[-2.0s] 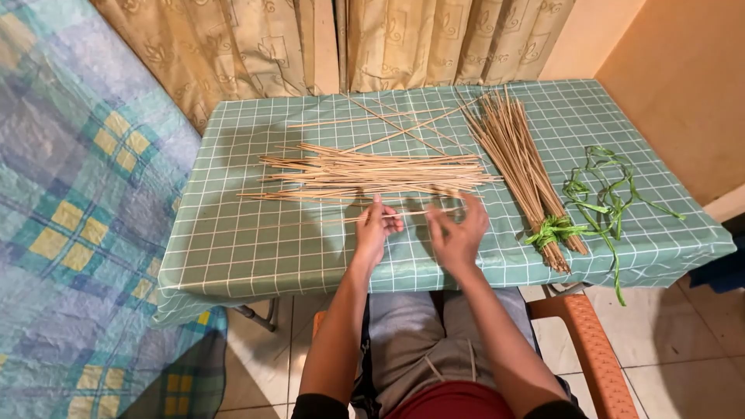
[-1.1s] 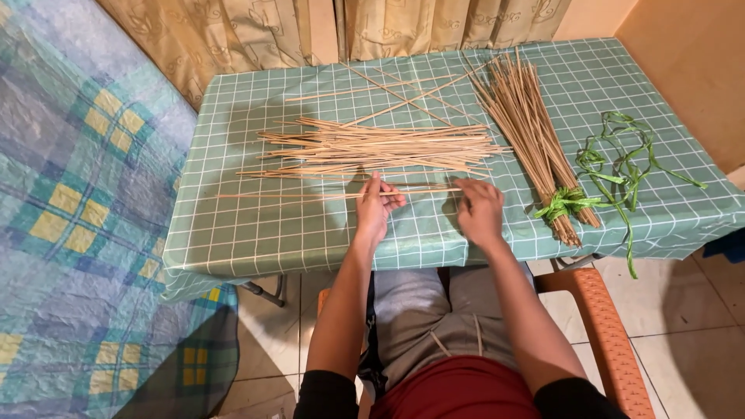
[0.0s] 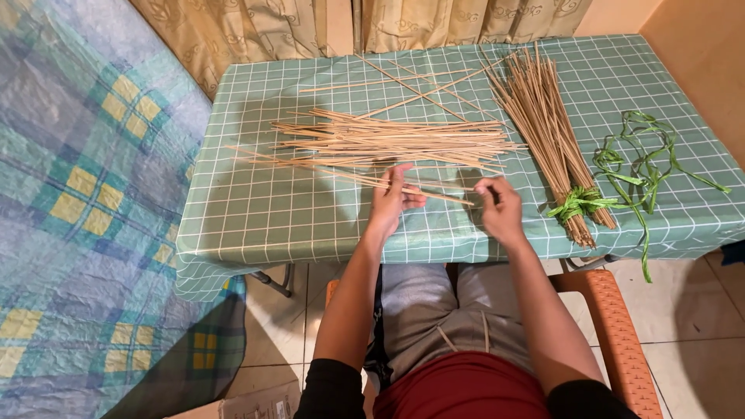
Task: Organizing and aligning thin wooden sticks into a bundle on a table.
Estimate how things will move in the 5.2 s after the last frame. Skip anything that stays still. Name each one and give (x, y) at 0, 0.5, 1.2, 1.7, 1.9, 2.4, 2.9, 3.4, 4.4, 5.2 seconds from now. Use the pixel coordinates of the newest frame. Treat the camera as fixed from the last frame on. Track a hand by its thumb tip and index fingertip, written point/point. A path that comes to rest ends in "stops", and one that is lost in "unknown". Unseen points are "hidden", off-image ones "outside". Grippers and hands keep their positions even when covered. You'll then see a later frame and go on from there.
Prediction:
bundle of thin wooden sticks: (361, 179) (361, 176) (361, 178) (354, 183) (354, 183) (351, 182) (345, 186) (344, 184) (350, 185) (352, 181)
left hand: (397, 167)/(410, 165) (394, 166)/(412, 170) (395, 170)/(412, 171) (383, 168)/(407, 181) (381, 167)/(406, 181) (379, 165)/(403, 185) (378, 167)/(402, 186) (378, 167)/(403, 185) (397, 173)/(404, 166) (381, 166)/(405, 179)
right hand: (478, 187)/(475, 187) (491, 183)/(487, 183) (492, 182)/(488, 183) (477, 188)/(476, 183) (478, 186)/(481, 181) (473, 188)/(473, 184) (477, 172)/(477, 169) (491, 171)/(492, 174) (489, 188)/(491, 185) (481, 185)/(486, 177)

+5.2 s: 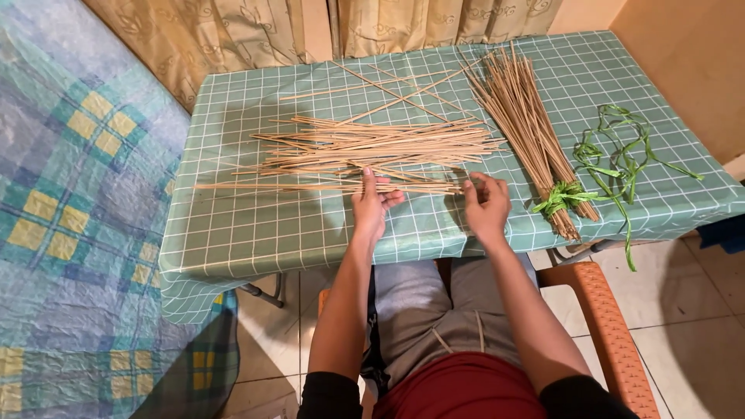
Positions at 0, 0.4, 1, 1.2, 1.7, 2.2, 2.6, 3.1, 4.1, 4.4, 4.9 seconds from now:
left hand: (364, 170)/(389, 182) (362, 171)/(388, 183) (365, 172)/(387, 186) (367, 171)/(384, 185) (364, 173)/(372, 168) (357, 173)/(387, 189) (353, 173)/(381, 188) (347, 175)/(380, 188) (366, 170)/(388, 188) (367, 171)/(388, 188) (370, 171)/(391, 176)
right hand: (464, 184)/(469, 175) (463, 186)/(463, 181) (463, 188)/(471, 177) (457, 193)/(457, 186) (458, 197)/(467, 177) (457, 194)/(464, 175) (460, 194)/(458, 181) (461, 197)/(464, 184) (461, 196)/(459, 188) (472, 193)/(467, 185) (518, 179)/(516, 180)

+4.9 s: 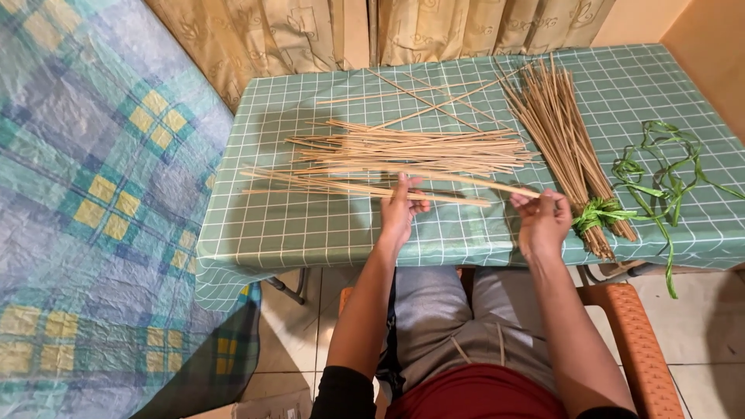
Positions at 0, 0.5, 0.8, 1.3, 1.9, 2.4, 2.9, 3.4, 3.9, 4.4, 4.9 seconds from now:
bundle of thin wooden sticks: (367, 191) (367, 193) (365, 193) (362, 198) (368, 196) (367, 190) (365, 191) (366, 192) (360, 196) (364, 199) (370, 210)
left hand: (399, 175)/(419, 182) (404, 177)/(421, 186) (409, 177)/(422, 187) (419, 180)/(424, 192) (409, 177)/(417, 192) (415, 176)/(421, 194) (417, 178)/(425, 190) (414, 176)/(422, 191) (408, 177)/(415, 191) (405, 177)/(409, 189) (413, 180)/(426, 196)
right hand: (551, 192)/(549, 193) (524, 190)/(533, 193) (501, 203)/(497, 197) (490, 204)/(487, 195) (481, 211)/(488, 212) (498, 205)/(492, 202) (495, 204)/(491, 201) (496, 211)/(490, 200) (483, 213)/(489, 191) (481, 200)/(490, 180) (515, 174)/(489, 160)

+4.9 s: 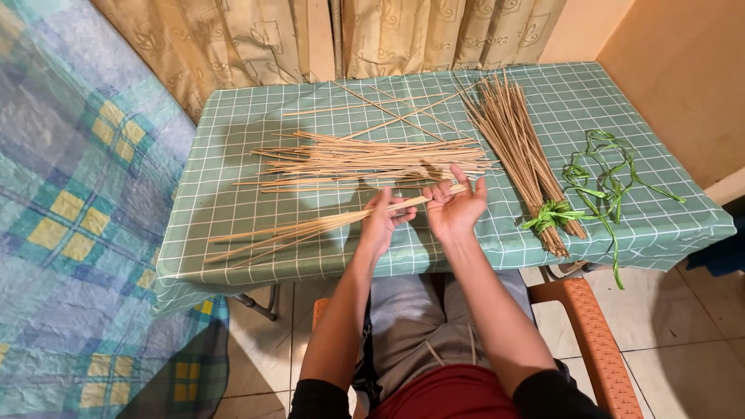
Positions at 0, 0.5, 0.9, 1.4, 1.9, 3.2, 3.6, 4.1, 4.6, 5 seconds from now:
thin wooden stick: hidden hidden (346, 182) (354, 182) (354, 203) hidden hidden hidden hidden hidden
thin wooden stick: hidden hidden hidden hidden hidden (382, 165) (355, 206) hidden hidden hidden
left hand: (385, 187)/(398, 202) (392, 198)/(395, 186) (394, 204)/(400, 195) (393, 204)/(398, 196) (384, 187)/(402, 195) (387, 191)/(400, 190) (377, 187)/(398, 202) stops
right hand: (480, 179)/(456, 167) (463, 183)/(453, 173) (448, 189)/(446, 178) (465, 182)/(461, 182) (469, 201)/(464, 199) (492, 173)/(494, 172) (475, 195)/(480, 193) (467, 195)/(483, 194) (470, 197)/(468, 196) (472, 183)/(466, 180)

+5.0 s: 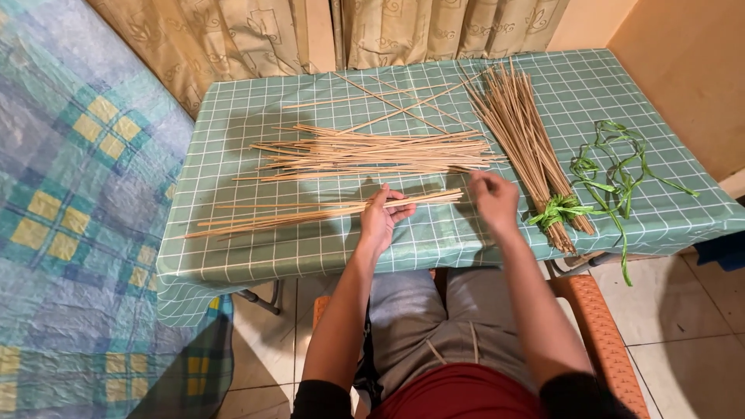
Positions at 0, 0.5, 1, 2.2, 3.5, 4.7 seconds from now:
thin wooden stick: hidden (360, 171) (381, 172) hidden hidden hidden
left hand: (383, 184)/(399, 197) (384, 184)/(400, 197) (378, 181)/(395, 175) (387, 183)/(401, 197) (383, 180)/(408, 191) (387, 183)/(398, 196)
right hand: (475, 178)/(469, 175) (469, 175)/(468, 174) (508, 169)/(502, 168) (466, 203)/(461, 195) (496, 178)/(494, 177) (467, 203)/(486, 171)

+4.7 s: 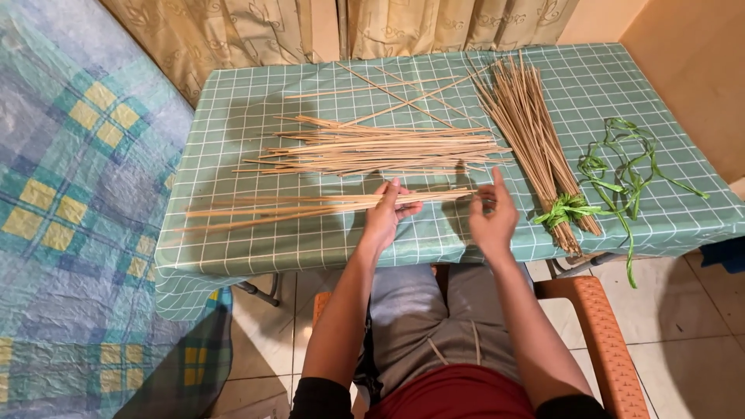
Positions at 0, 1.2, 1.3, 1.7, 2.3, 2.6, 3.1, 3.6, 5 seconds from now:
thin wooden stick: hidden (368, 179) (366, 183) (398, 162) hidden hidden hidden hidden hidden
left hand: (392, 180)/(402, 193) (393, 180)/(403, 193) (392, 179)/(403, 193) (391, 180)/(403, 176) (392, 181)/(407, 187) stops
right hand: (473, 202)/(495, 170) (473, 190)/(471, 190) (474, 193)/(470, 194) (500, 178)/(499, 178) (479, 191)/(478, 188) (479, 187)/(480, 181) (475, 192)/(476, 181) (474, 195)/(469, 184) (474, 185)/(470, 171)

